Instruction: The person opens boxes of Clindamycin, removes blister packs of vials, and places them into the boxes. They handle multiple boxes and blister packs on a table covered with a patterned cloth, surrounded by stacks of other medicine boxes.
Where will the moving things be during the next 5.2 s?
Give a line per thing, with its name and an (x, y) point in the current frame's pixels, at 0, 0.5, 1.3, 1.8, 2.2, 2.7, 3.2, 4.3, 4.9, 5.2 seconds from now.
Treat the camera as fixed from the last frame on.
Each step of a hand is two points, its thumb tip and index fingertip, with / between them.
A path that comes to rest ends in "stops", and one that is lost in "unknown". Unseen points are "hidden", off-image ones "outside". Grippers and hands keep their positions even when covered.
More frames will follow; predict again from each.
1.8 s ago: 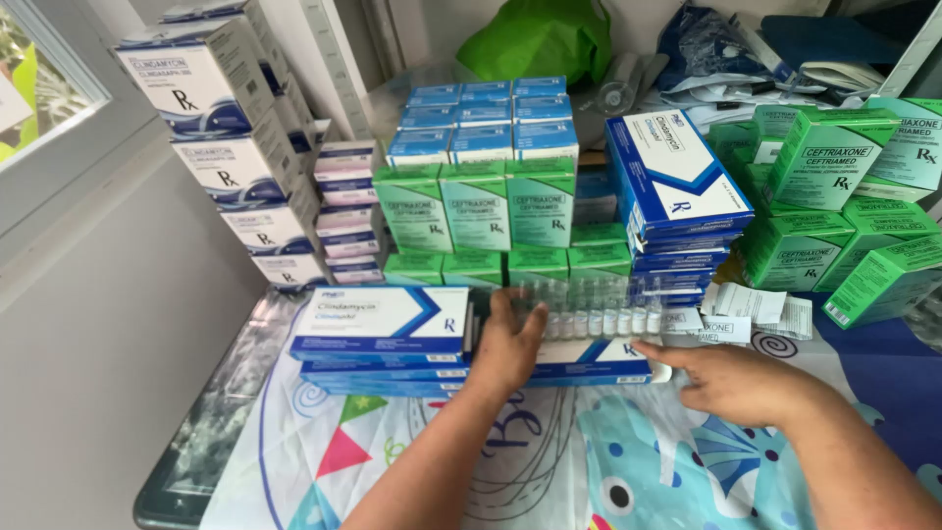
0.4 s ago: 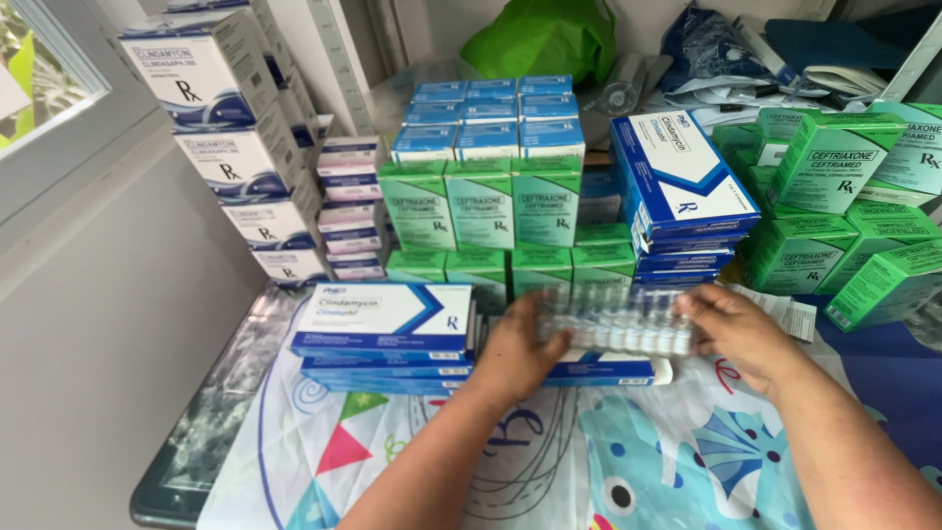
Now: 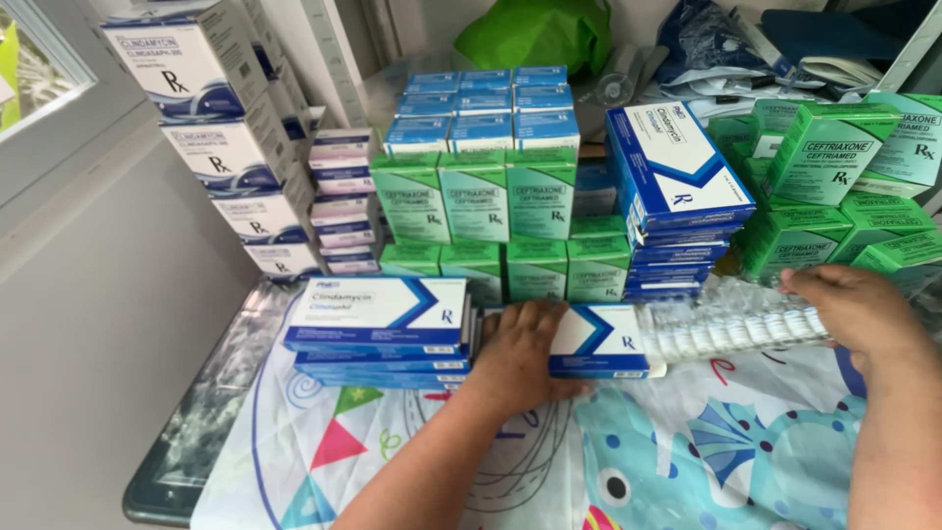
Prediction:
blue and white Clindamycin box: (567, 339) (565, 341) (566, 344) (577, 345) (566, 349) (565, 357) (566, 354) (569, 354) (623, 336) (608, 328)
clear blister pack of vials: (739, 322) (717, 327) hidden hidden hidden hidden hidden hidden hidden hidden
left hand: (584, 393)/(560, 303) (584, 399)/(564, 307) (583, 395)/(566, 306) (604, 391)/(601, 328) (606, 400)/(575, 311) (605, 413)/(570, 315) (604, 411)/(572, 308) (609, 413)/(578, 309) (559, 320)/(537, 273) (532, 297)/(514, 285)
right hand: (786, 275)/(783, 290) (768, 279)/(793, 293) (652, 354)/(636, 341) (660, 347)/(669, 337) (653, 363)/(670, 339) (652, 359)/(650, 351) (656, 342)/(643, 324) (648, 331)/(643, 324) (672, 318)/(671, 287) (672, 309)/(667, 292)

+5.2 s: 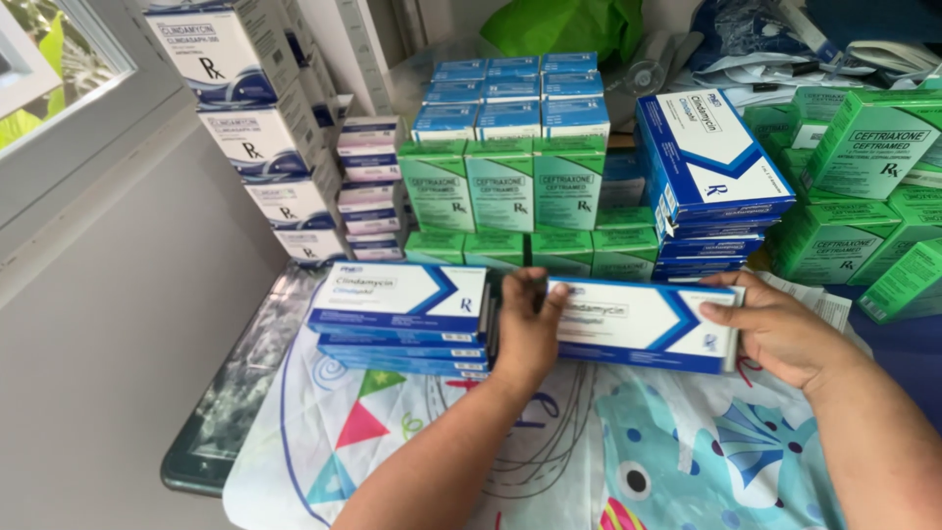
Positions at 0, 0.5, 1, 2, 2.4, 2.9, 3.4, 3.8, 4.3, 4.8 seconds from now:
blue and white Clindamycin box: (639, 322) (627, 307) (611, 310) (607, 307) (609, 308) (606, 306) (605, 302) (608, 300) (609, 299) (614, 309)
left hand: (562, 287)/(543, 275) (575, 295)/(548, 264) (543, 275)/(532, 267) (537, 274)/(530, 268) (541, 274)/(534, 268) (535, 273)/(530, 268) (534, 272)/(529, 266) (539, 273)/(532, 268) (539, 275)/(532, 270) (557, 291)/(534, 281)
right hand: (708, 306)/(702, 288) (704, 313)/(711, 306) (700, 320)/(684, 306) (684, 313)/(689, 305) (696, 323)/(710, 303) (694, 316)/(710, 306) (688, 320)/(700, 300) (684, 327)/(689, 298) (689, 324)/(694, 306) (676, 332)/(702, 311)

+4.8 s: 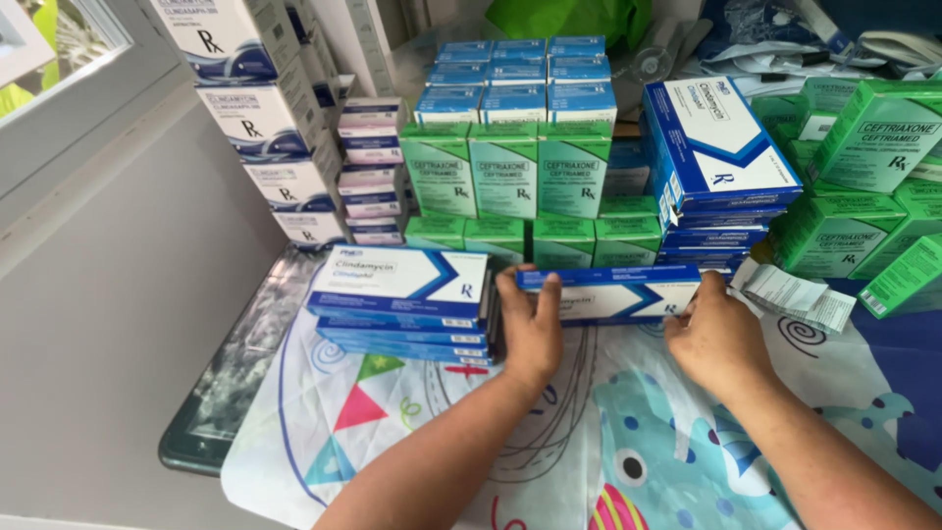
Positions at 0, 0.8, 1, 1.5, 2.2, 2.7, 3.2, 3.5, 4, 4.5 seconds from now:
blue and white Clindamycin box: (609, 296) (625, 298) (622, 294) (620, 297) (670, 221) (755, 162) (750, 157) (745, 144) (711, 82) (711, 82)
left hand: (552, 278)/(530, 267) (554, 279)/(526, 259) (566, 279)/(531, 253) (553, 280)/(523, 255) (577, 318)/(529, 247) (621, 336)/(600, 265) (622, 331)/(606, 267) (625, 329)/(608, 266) (618, 325)/(602, 265) (618, 329)/(613, 288)
right hand: (672, 320)/(697, 298) (714, 316)/(719, 296) (708, 308)/(713, 296) (708, 317)/(708, 278) (773, 285)/(743, 245) (817, 252)/(847, 237) (707, 293)/(722, 284) (669, 298)/(693, 257) (681, 285)/(699, 244) (686, 292)/(691, 288)

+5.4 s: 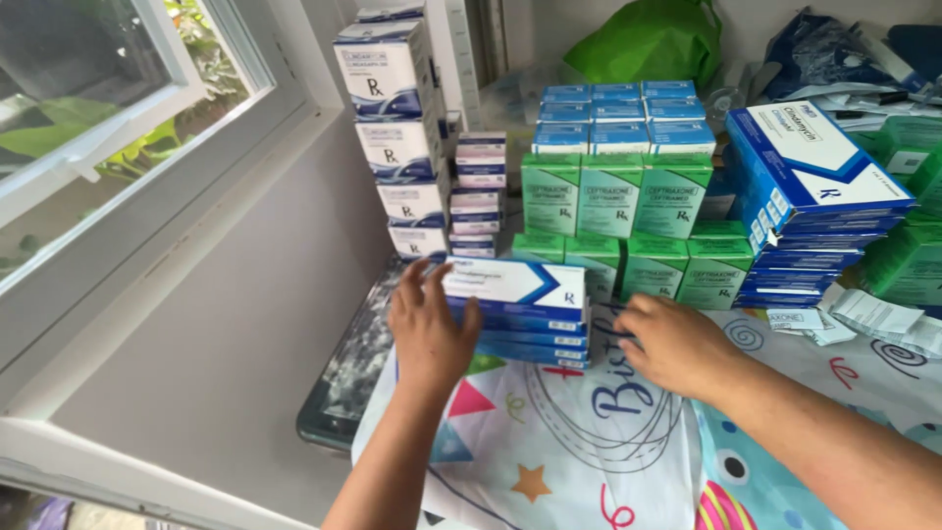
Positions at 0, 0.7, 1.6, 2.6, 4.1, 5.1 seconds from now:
blue and white Clindamycin box: (508, 287) (560, 321) (713, 370) (702, 372) (710, 375) (700, 382)
left hand: (470, 301)/(446, 264) (497, 340)/(475, 313) (721, 413)/(751, 326) (721, 430)/(737, 340) (738, 423)/(752, 344) (731, 432)/(751, 368)
right hand: (623, 348)/(624, 333) (610, 353)/(620, 332) (779, 409)/(770, 373) (775, 413)/(766, 387) (812, 404)/(781, 397) (767, 391)/(756, 387)

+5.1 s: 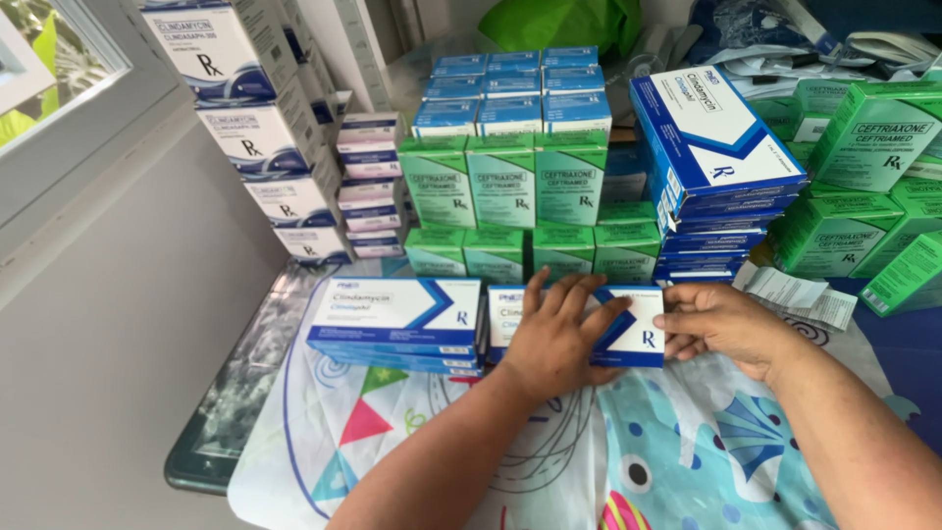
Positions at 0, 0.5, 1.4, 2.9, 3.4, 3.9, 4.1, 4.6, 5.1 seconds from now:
clear blister pack of vials: hidden hidden (748, 300) (611, 295) stops
folded white paper leaflet: hidden hidden (695, 334) (669, 429) (637, 401) (594, 377) (589, 378) (593, 376) (596, 372)
left hand: (617, 369)/(626, 298) (621, 382)/(639, 305) (609, 367)/(613, 293) (556, 291)/(557, 275) (537, 300)/(558, 279) (551, 291)/(562, 282) (552, 290)/(564, 285) (559, 307)/(566, 292) (569, 304)/(566, 291)
right hand: (655, 316)/(647, 314) (661, 321)/(651, 323) (811, 251)/(803, 254) (674, 440)/(660, 390) (659, 415)/(654, 394) (621, 372)/(566, 332) (614, 372)/(565, 331) (621, 370)/(574, 326) (631, 370)/(580, 311)

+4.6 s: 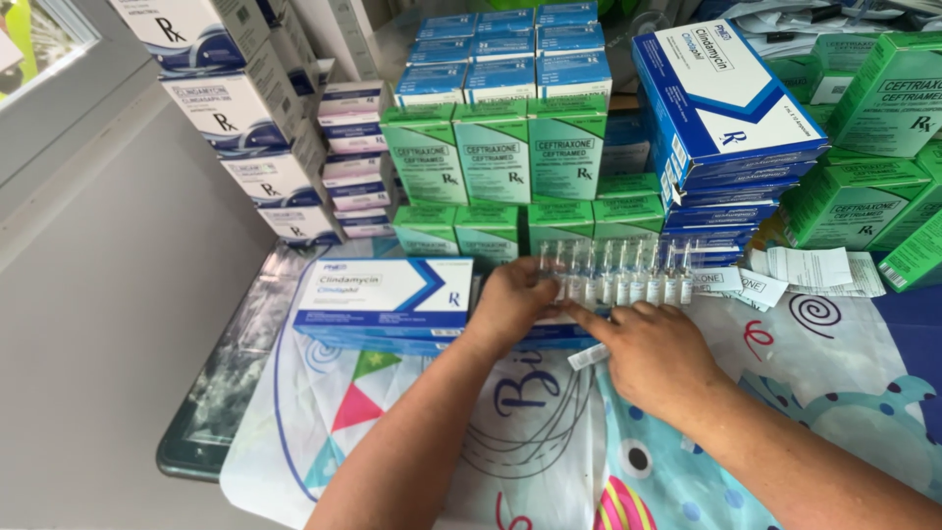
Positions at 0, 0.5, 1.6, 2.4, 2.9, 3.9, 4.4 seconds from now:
folded white paper leaflet: (589, 356) (592, 353) (605, 363) (611, 357) (612, 362) (618, 349) (639, 330)
left hand: (555, 285)/(564, 268) (566, 281)/(564, 267) (552, 267)/(556, 259) (572, 276)/(557, 268) (564, 269)/(551, 261) stops
right hand: (618, 351)/(570, 304) (629, 351)/(576, 289) (641, 360)/(592, 304) (651, 361)/(613, 282) (653, 373)/(606, 293) (647, 373)/(610, 300) (666, 354)/(643, 283)

